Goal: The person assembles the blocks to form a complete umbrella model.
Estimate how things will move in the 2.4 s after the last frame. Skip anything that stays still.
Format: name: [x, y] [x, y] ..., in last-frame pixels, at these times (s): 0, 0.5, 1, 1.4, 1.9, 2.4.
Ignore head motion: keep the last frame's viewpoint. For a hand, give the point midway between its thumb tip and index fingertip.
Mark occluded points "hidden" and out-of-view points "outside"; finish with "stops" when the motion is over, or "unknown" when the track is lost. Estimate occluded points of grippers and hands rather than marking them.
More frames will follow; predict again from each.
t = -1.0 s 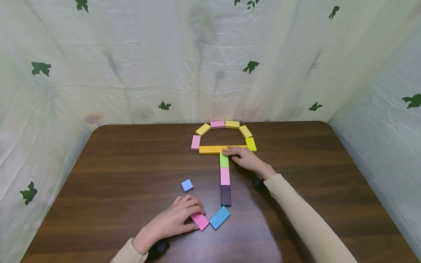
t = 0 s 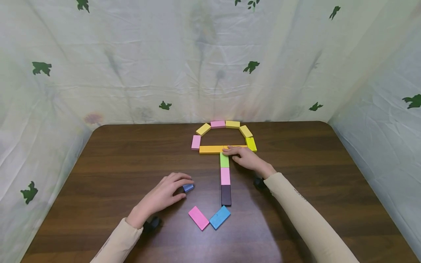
small blue square block: [187, 186] [187, 186] [188, 196] [189, 204] stops
left hand: [184, 189] [185, 188] [185, 198] [187, 206] stops

